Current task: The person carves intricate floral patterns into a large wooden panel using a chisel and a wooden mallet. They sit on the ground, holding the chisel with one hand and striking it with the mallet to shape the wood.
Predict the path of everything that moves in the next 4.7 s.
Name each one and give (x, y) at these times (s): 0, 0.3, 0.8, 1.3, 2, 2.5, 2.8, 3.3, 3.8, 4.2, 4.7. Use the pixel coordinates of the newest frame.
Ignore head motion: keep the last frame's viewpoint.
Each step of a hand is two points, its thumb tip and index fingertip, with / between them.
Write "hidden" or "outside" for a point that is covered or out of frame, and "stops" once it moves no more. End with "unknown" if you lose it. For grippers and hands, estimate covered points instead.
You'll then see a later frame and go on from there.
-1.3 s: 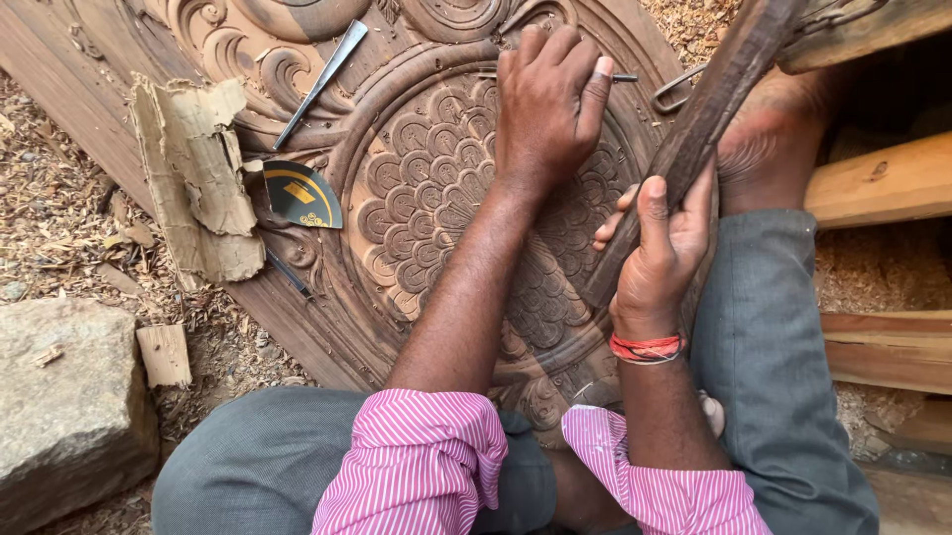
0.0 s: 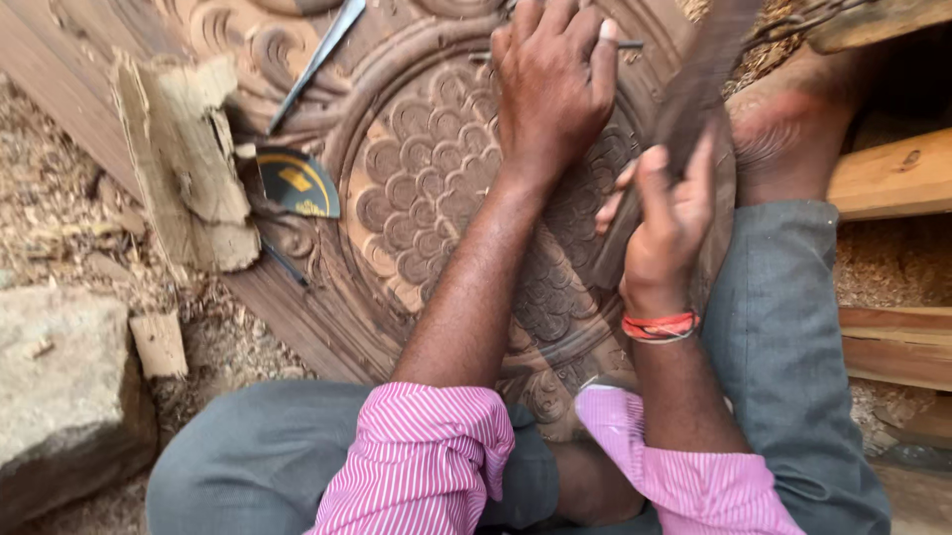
dark wooden mallet stick: (677, 119) (688, 120) (663, 119) (643, 113) (681, 117) (686, 125) (690, 126) (641, 125) (627, 116) (658, 119) (645, 116)
thin dark metal chisel: (565, 49) (565, 44) (559, 47) (549, 46) (550, 37) (558, 51) (555, 44) (547, 44) (548, 31) (540, 33) (532, 31)
left hand: (608, 27)/(597, 33) (604, 25)/(595, 23) (603, 22)/(599, 10) (597, 17)/outside (583, 16)/(578, 15) (604, 31)/(593, 27) (599, 24)/(594, 9) (586, 18)/(579, 15) (584, 10)/(576, 12) (581, 2)/(568, 19) outside/(561, 17)
right hand: (650, 152)/(700, 103) (655, 149)/(710, 100) (639, 149)/(699, 89) (623, 153)/(689, 89) (645, 146)/(713, 93) (655, 158)/(717, 105) (662, 155)/(724, 112) (617, 157)/(685, 93) (619, 147)/(687, 84) (641, 138)/(699, 80) (627, 139)/(698, 72)

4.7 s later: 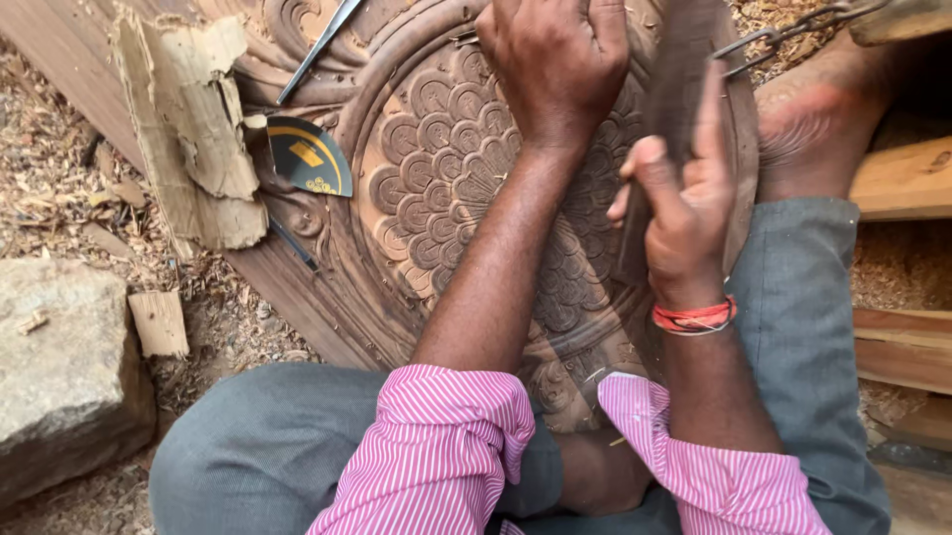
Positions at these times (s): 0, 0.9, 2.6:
dark wooden mallet stick: (668, 111) (675, 343) hidden
thin dark metal chisel: (556, 18) outside hidden
left hand: outside/(587, 5) outside outside/(390, 515)
right hand: (650, 134)/(724, 69) (661, 390)/(680, 316) outside/(890, 60)

